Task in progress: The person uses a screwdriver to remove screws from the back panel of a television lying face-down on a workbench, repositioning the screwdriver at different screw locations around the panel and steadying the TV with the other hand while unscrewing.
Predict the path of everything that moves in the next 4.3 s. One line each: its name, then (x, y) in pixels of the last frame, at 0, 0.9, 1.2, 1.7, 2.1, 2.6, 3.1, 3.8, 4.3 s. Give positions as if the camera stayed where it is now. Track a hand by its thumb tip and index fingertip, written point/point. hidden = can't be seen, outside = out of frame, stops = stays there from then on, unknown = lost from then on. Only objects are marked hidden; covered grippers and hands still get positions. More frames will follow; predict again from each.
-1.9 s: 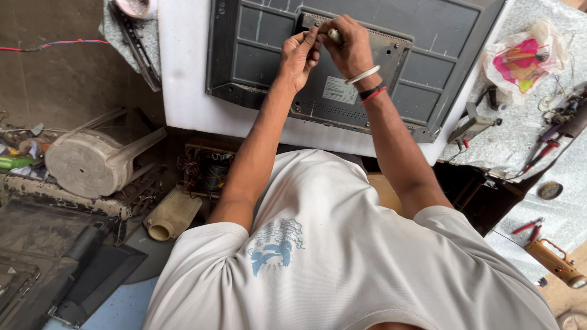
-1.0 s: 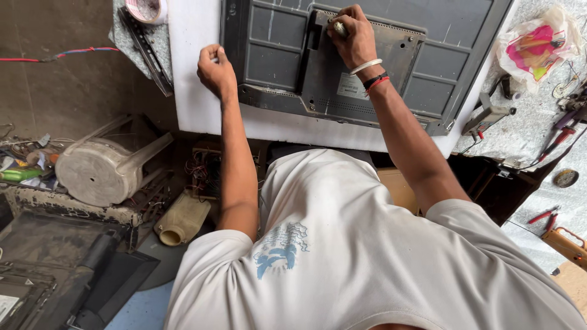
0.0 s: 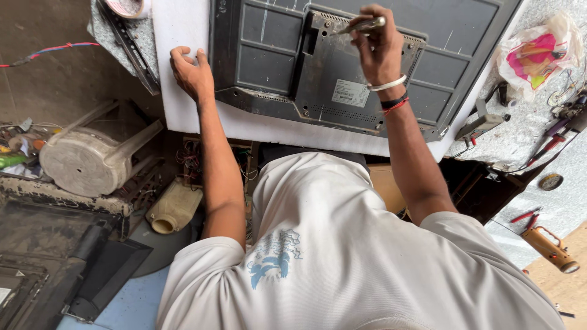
small yellow-green tester screwdriver: (361, 25) (333, 33) (338, 37) (336, 36) (345, 33) (338, 34) (346, 30) (340, 30) (341, 29)
right hand: (355, 32)/(365, 11) (333, 41)/(329, 23) (339, 40)/(338, 29) (338, 40)/(337, 28) (344, 36)/(348, 25) (336, 39)/(336, 26) (344, 32)/(349, 16) (340, 34)/(340, 22) (339, 32)/(340, 19)

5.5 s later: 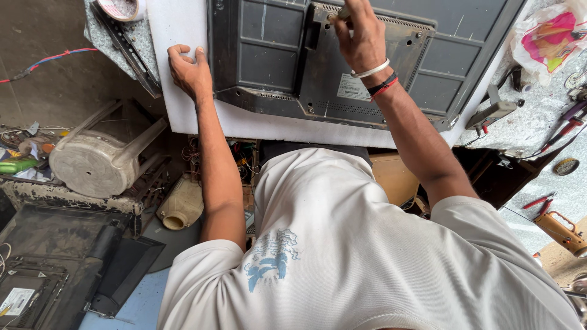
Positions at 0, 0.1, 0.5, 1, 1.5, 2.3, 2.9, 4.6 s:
small yellow-green tester screwdriver: (343, 14) (342, 14) (329, 16) (358, 29) (342, 34) (338, 36) (334, 19) (331, 40)
left hand: (199, 50)/(186, 52) (200, 49)/(186, 51) (198, 49)/(184, 52) (198, 50)/(183, 52) (195, 52)/(182, 55) (196, 52)/(183, 56) (196, 52)/(183, 55) (197, 86)/(186, 87)
right hand: (332, 18)/outside (334, 18)/outside (322, 23)/(329, 9) (347, 26)/(368, 15) (330, 31)/(343, 27) (329, 35)/(338, 37) (324, 20)/(336, 2) (315, 31)/(318, 19)

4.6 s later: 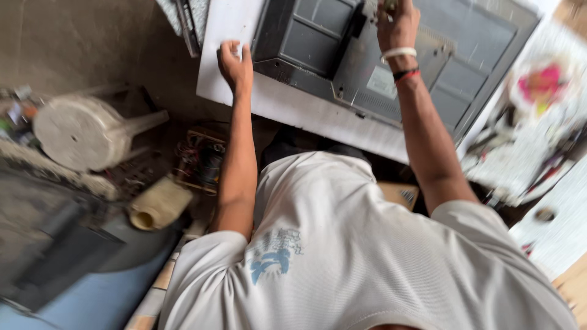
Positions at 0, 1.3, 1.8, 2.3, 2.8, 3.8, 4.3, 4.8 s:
small yellow-green tester screwdriver: (390, 6) (266, 171) (244, 159) (240, 153) (257, 171) (243, 140) (239, 26) (246, 31)
long blue-handled screwdriver: hidden hidden (208, 68) (210, 68) (271, 129) (249, 98) (342, 53) (439, 6)
left hand: (246, 34)/(236, 32) (262, 159)/(269, 154) (245, 153)/(246, 153) (241, 148)/(242, 151) (259, 162)/(261, 165) (243, 130)/(242, 127) (246, 29)/(231, 4) (358, 35)/(364, 3)
right hand: outside (271, 170)/(266, 163) (211, 86)/(221, 81) (210, 84)/(214, 83) (269, 106)/(271, 116) (297, 129)/(298, 122) unknown

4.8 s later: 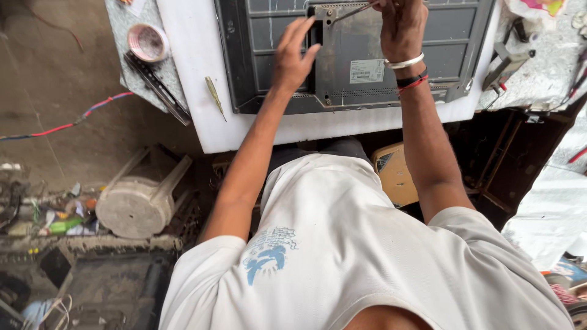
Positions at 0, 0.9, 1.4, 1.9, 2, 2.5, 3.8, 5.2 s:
long blue-handled screwdriver: (374, 4) (371, 21) outside (388, 7) (382, 9) (398, 0) outside (363, 16)
left hand: (314, 46)/(306, 18) (335, 47)/(314, 9) (333, 47)/(313, 10) (334, 47)/(313, 12) (334, 48)/(313, 14) (333, 47)/(313, 14) (328, 27)/(325, 21) (333, 38)/(315, 12)
right hand: outside (351, 23)/(352, 22) (368, 2)/(368, 0) (359, 14)/(362, 13) (359, 15)/(359, 15) (366, 6)/(371, 7) outside (337, 23)/(345, 16)

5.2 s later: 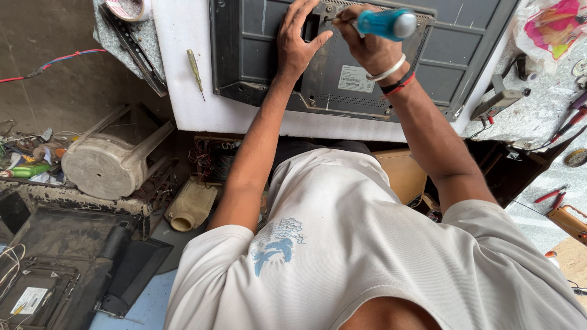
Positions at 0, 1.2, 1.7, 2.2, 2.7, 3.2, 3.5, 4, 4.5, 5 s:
long blue-handled screwdriver: (361, 23) outside outside outside (335, 5) outside outside outside (391, 15) (358, 25)
left hand: (332, 35)/(316, 2) (325, 11)/outside (325, 11)/(324, 2) (327, 8)/outside (328, 11)/outside (312, 16)/outside (244, 31)/(239, 16) (155, 48)/(147, 41) (142, 25)/(119, 20) (129, 15)/(125, 8)
right hand: (335, 22)/(344, 18) (328, 5)/outside (331, 17)/outside (334, 12)/outside (332, 9)/(344, 5) (333, 1)/outside outside outside (359, 3)/outside (326, 15)/(328, 4)

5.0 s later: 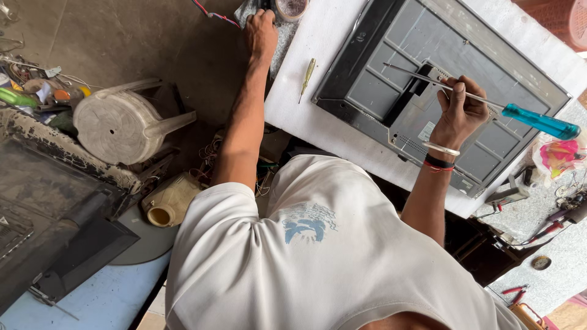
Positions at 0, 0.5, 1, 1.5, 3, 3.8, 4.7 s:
long blue-handled screwdriver: (482, 99) (482, 110) (487, 132) (500, 153) (529, 184) (520, 177) (498, 174)
left hand: (272, 15)/(273, 9) (278, 19)/(279, 13) (328, 41)/(327, 39) (402, 73)/(399, 70) (450, 141)/(452, 135) (442, 139)/(445, 136) (426, 140)/(432, 128)
right hand: (460, 83)/(462, 77) (462, 92)/(464, 85) (471, 111)/(473, 105) (490, 135)/(491, 129) (517, 172)/(516, 165) (509, 167)/(506, 158) (495, 166)/(492, 159)

